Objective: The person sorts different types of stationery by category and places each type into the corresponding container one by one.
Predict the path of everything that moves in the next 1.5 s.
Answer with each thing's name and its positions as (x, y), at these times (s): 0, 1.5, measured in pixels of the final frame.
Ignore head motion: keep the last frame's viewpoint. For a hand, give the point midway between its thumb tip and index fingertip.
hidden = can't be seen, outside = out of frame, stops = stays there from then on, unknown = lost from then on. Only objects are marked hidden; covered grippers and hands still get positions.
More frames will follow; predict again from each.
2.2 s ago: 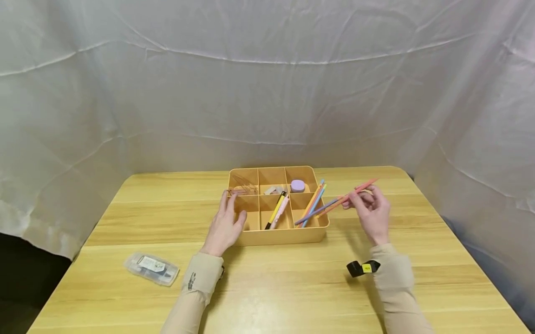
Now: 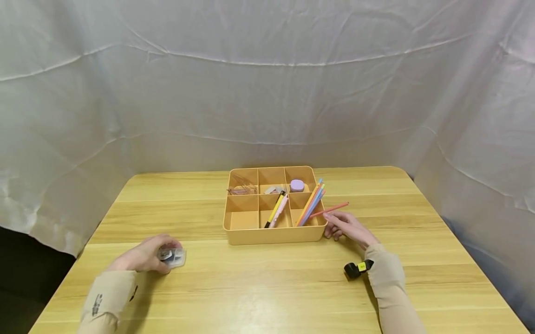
clear plastic compass case: (170, 256) (223, 203)
left hand: (177, 262) (224, 196)

